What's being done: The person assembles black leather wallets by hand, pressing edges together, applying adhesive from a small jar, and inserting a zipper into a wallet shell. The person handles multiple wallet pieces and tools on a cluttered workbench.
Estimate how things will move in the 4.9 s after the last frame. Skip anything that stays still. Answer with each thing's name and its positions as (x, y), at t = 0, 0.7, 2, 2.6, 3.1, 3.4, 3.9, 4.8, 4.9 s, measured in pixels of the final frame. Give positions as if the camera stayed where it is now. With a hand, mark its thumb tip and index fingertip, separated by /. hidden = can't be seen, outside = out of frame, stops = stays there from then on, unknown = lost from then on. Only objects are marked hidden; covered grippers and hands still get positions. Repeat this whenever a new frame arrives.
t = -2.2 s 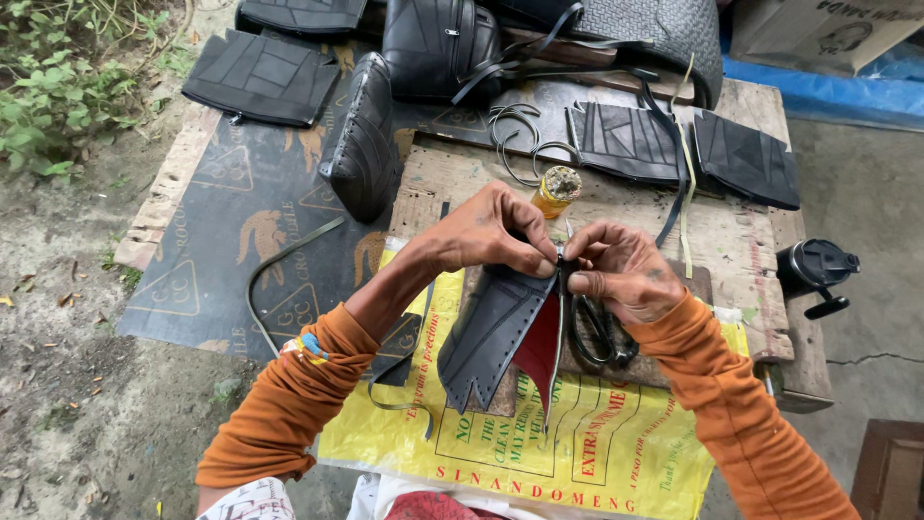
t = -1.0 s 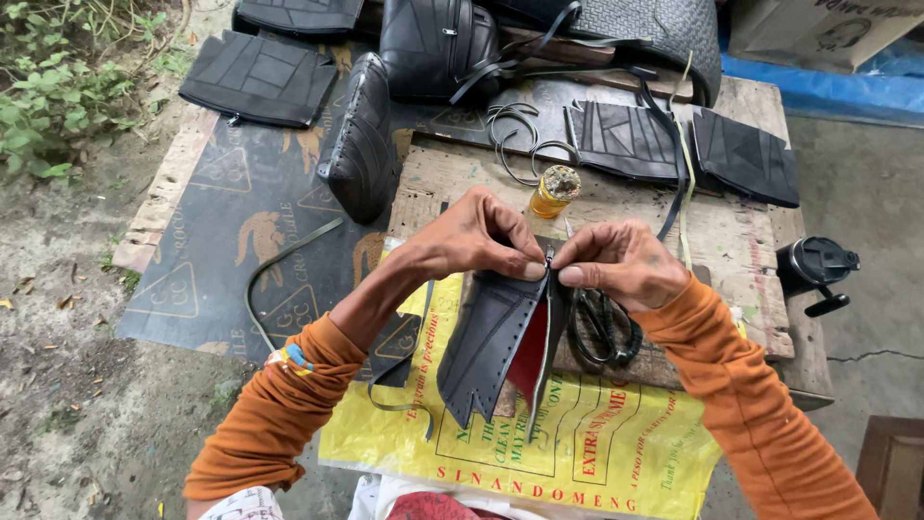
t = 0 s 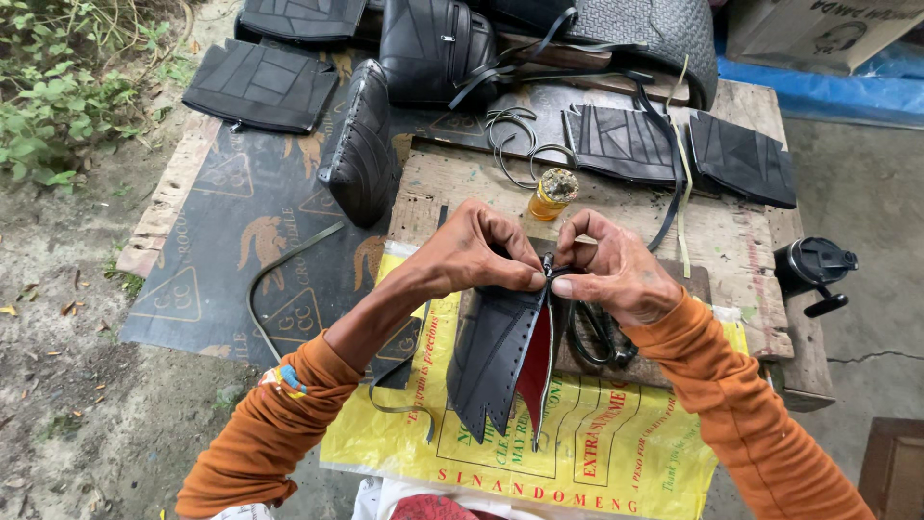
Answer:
black wallet shell with red lining: (508, 347) (514, 331) (507, 316) (510, 307) (512, 303) (528, 273) (523, 270) (516, 274) (516, 274)
left hand: (534, 283)/(530, 272) (535, 277)/(534, 257) (527, 288)/(507, 247) (525, 270)/(501, 236) (525, 256)/(518, 220) (457, 333)/(453, 309) (496, 304)/(493, 280) (496, 305)/(475, 274) (496, 305)/(475, 273)
right hand: (561, 291)/(567, 247) (555, 271)/(569, 221) (556, 276)/(543, 175) (557, 273)/(544, 176) (560, 255)/(549, 172) (575, 236)/(574, 172) (565, 233)/(553, 165) (550, 267)/(522, 191) (549, 265)/(528, 192)

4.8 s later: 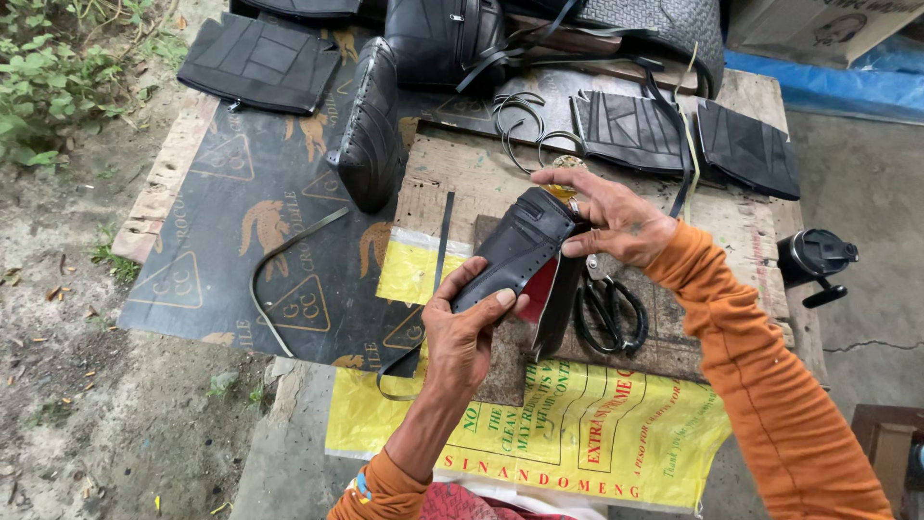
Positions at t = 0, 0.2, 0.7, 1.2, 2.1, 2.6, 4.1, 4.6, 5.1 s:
black wallet shell with red lining: (525, 263) (525, 263) (521, 242) (526, 235) (522, 235) (520, 236) stops
left hand: (505, 294)/(483, 262) (505, 294)/(482, 261) (506, 281)/(488, 248) (511, 276)/(497, 237) (517, 272)/(502, 237) (517, 272)/(502, 237) (522, 274)/(496, 239) (525, 274)/(497, 242) (518, 278)/(492, 244)
right hand: (561, 255)/(534, 178) (560, 253)/(539, 180) (553, 217)/(570, 166) (550, 289)/(563, 186) (542, 284)/(563, 185) (538, 284)/(562, 186) (533, 284)/(550, 195) (538, 269)/(545, 174) (534, 273)/(546, 177)

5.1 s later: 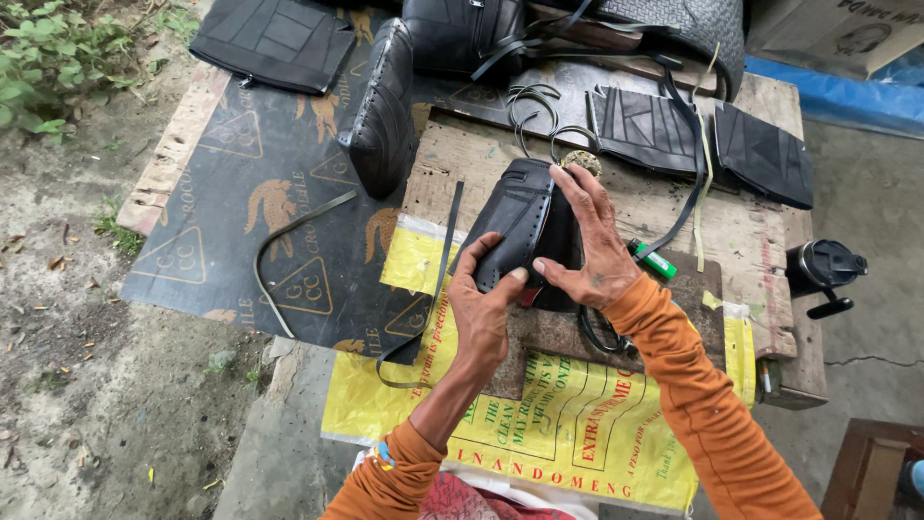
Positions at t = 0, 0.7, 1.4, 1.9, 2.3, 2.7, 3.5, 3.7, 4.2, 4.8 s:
black wallet shell with red lining: (521, 231) (522, 231) (522, 233) (522, 232) (529, 243) (526, 254) (524, 255) (524, 256) (524, 259) (545, 259)
left hand: (523, 272)/(499, 237) (524, 262)/(497, 234) (522, 264)/(496, 237) (530, 269)/(507, 242) (524, 242)/(533, 169) (538, 238)/(598, 172) (541, 234)/(586, 181) (539, 237)/(581, 181) (547, 231)/(580, 178) (497, 316)/(489, 296)
right hand: (539, 269)/(558, 172) (550, 244)/(560, 171) (546, 244)/(561, 171) (552, 242)/(579, 150) (564, 241)/(574, 170) (562, 231)/(563, 187) (556, 230)/(563, 187) (554, 233)/(566, 189) (556, 239)/(569, 198) (586, 250)/(595, 240)

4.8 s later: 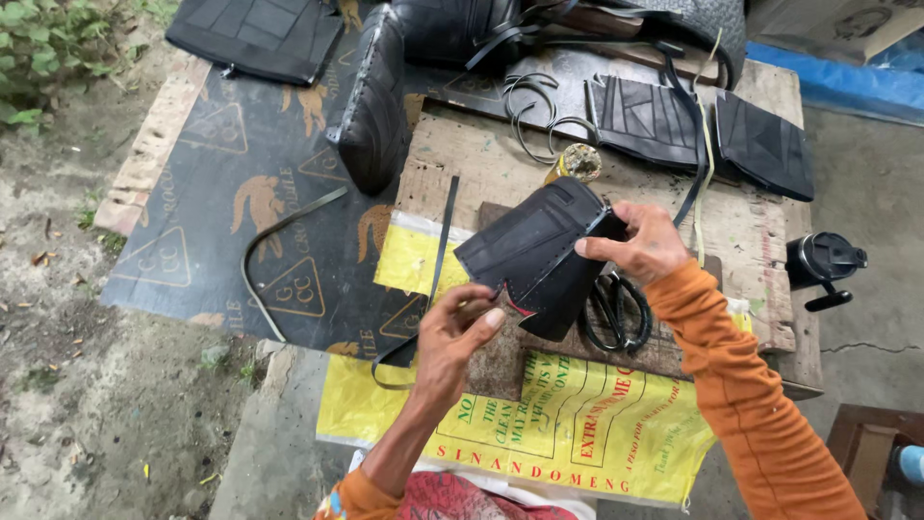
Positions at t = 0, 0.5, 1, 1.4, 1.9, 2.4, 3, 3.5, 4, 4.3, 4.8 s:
black wallet shell with red lining: (543, 256) (558, 277) (559, 274) (559, 277) (562, 279) (562, 288) (565, 292) (561, 290) (562, 272) (553, 270) (554, 269)
left hand: (495, 316)/(486, 295) (552, 296)/(536, 291) (549, 287)/(528, 285) (536, 298)/(537, 288) (542, 298)/(541, 295) (543, 302)/(544, 297) (532, 287)/(536, 266) (543, 291)/(525, 281) (521, 273)/(530, 262) (536, 283)/(536, 270) (518, 261)/(526, 247)
right hand: (585, 246)/(593, 235) (601, 287)/(601, 268) (620, 281)/(653, 210) (613, 279)/(643, 226) (616, 291)/(634, 226) (588, 291)/(611, 230) (630, 275)/(619, 249) (624, 280)/(616, 254) (629, 269)/(632, 234) (632, 258)/(635, 225) (565, 291)/(567, 249)

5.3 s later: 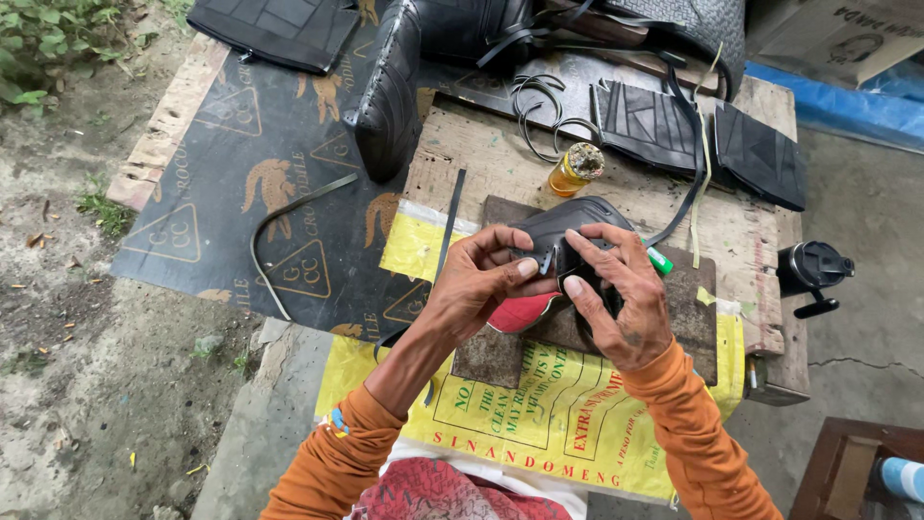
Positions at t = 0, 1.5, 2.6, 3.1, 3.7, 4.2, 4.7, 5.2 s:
black wallet shell with red lining: (557, 257) (555, 254) (548, 252) (544, 254) (548, 256) (537, 231) (535, 234) (509, 229)
left hand: (529, 264)/(527, 247) (543, 249)/(538, 232) (542, 264)/(529, 238) (540, 267)/(529, 249) (545, 285)/(528, 276) (546, 275)/(534, 286) (537, 282)/(532, 295) (535, 294)/(537, 305)
right hand: (573, 283)/(573, 235) (571, 259)/(569, 225) (566, 257)/(561, 227) (557, 269)/(558, 230) (566, 290)/(573, 247) (570, 284)/(595, 247) (560, 282)/(599, 247) (561, 279)/(602, 247)

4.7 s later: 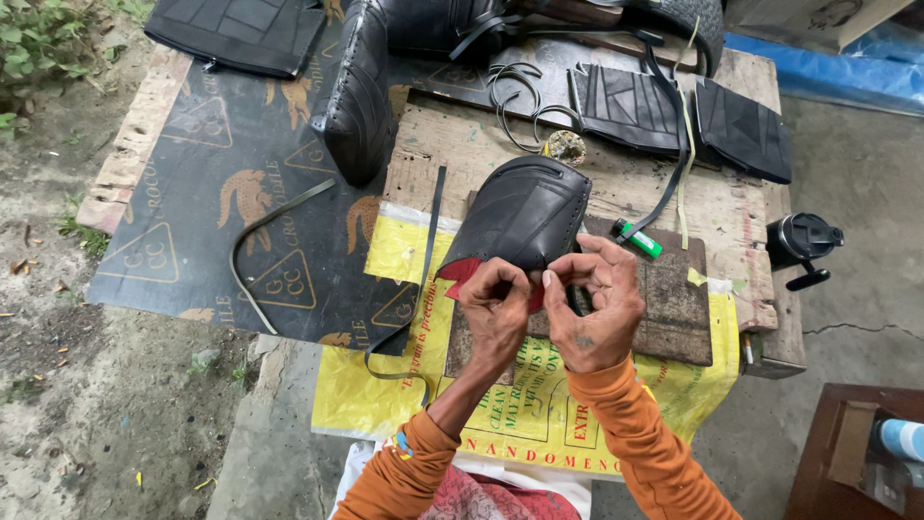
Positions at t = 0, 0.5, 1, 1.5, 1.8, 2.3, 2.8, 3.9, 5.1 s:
black wallet shell with red lining: (520, 227) (494, 224) (497, 216) (502, 226) (518, 242) (553, 256) (552, 256) (536, 240) (540, 253)
left hand: (526, 275)/(522, 289) (525, 288)/(527, 299) (525, 296)/(531, 310) (523, 290)/(513, 303) (538, 281)/(519, 303) (533, 261)/(531, 227) (537, 250)/(532, 224) (546, 289)/(514, 232) (553, 261)/(533, 253)
right hand: (549, 274)/(585, 237) (549, 271)/(588, 236) (564, 278)/(603, 236) (561, 273)/(591, 228) (558, 278)/(590, 230) (581, 265)/(574, 231) (567, 261)/(568, 228) (583, 227)/(586, 188) (586, 256)/(576, 223)

